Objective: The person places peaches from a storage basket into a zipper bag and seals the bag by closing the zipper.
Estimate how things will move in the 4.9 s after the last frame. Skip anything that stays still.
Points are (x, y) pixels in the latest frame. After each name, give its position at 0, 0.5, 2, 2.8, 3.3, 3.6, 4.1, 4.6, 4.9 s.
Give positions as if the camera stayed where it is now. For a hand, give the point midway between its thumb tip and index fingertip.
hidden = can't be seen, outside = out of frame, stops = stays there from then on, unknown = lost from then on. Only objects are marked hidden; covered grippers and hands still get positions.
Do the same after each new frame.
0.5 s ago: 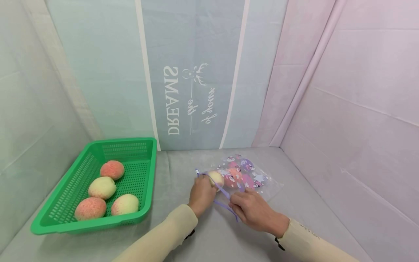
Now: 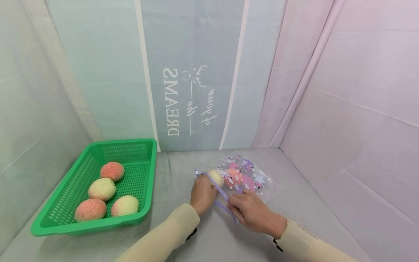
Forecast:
left hand: (216, 187) (218, 192) (176, 170) (136, 180) (134, 193) (132, 199) (130, 202) (126, 210) (126, 210)

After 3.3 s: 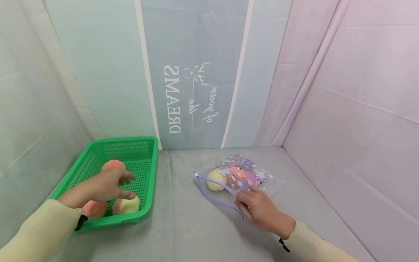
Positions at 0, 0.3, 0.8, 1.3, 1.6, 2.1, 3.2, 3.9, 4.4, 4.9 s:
yellow and pink peach: (126, 205) (126, 205) (128, 204) (128, 204) (129, 204) (129, 202) (175, 183) (196, 195) (209, 196) (213, 192)
left hand: (136, 192) (133, 198) (131, 201) (128, 209) (128, 209) (131, 207) (180, 187) (202, 199) (215, 198) (220, 195)

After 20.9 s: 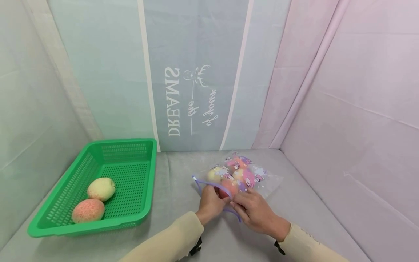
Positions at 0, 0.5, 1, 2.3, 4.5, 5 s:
left hand: (230, 197) (226, 203) (216, 197) (139, 154) unknown

